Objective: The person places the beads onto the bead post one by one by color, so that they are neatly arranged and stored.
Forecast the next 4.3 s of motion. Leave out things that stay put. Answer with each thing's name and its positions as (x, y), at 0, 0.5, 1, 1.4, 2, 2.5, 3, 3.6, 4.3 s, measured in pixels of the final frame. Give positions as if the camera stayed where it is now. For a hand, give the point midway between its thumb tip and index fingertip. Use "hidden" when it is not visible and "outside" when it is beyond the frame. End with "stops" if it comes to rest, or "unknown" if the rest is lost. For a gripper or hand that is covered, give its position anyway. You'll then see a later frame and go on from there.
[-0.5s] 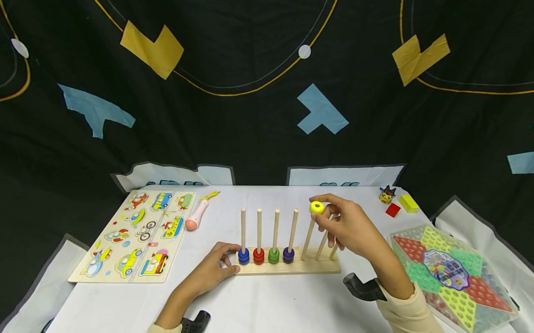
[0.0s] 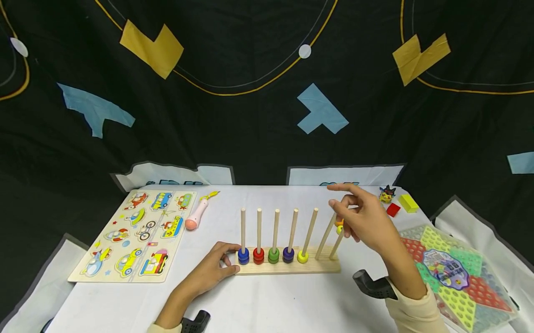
yellow wooden bead: (340, 230) (340, 230) (340, 231) (342, 231) (353, 211) (345, 193) (317, 207) (304, 253) (304, 253)
right hand: (322, 195) (344, 199) (332, 226) (331, 229) (343, 210) (331, 194) (305, 209) (311, 204) (346, 205)

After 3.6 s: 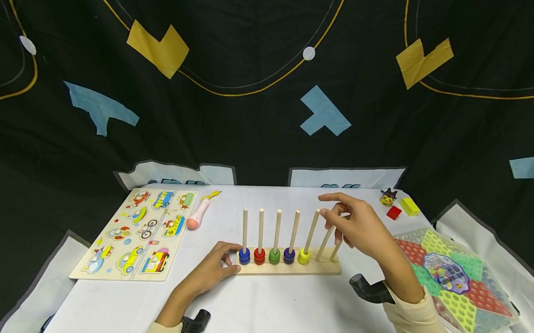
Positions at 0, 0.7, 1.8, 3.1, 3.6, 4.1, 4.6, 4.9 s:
orange wooden bead: (351, 226) (351, 226) (351, 226) (342, 208) (337, 216) (319, 259) stops
right hand: (313, 206) (347, 207) (342, 218) (330, 209) (327, 213) (350, 194) (337, 209) (328, 221)

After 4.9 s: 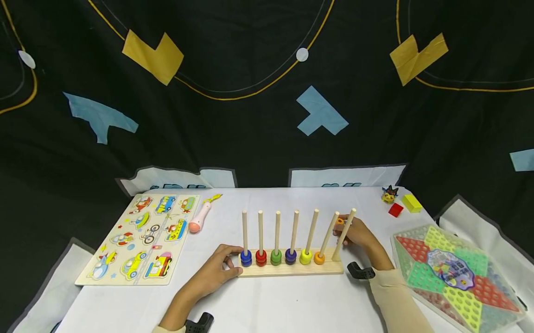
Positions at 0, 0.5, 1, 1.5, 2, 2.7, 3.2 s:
orange wooden bead: (340, 222) (347, 214) (362, 193) (342, 208) (336, 215) (336, 215) (320, 253)
right hand: (329, 220) (337, 213) (349, 191) (329, 209) (323, 212) stops

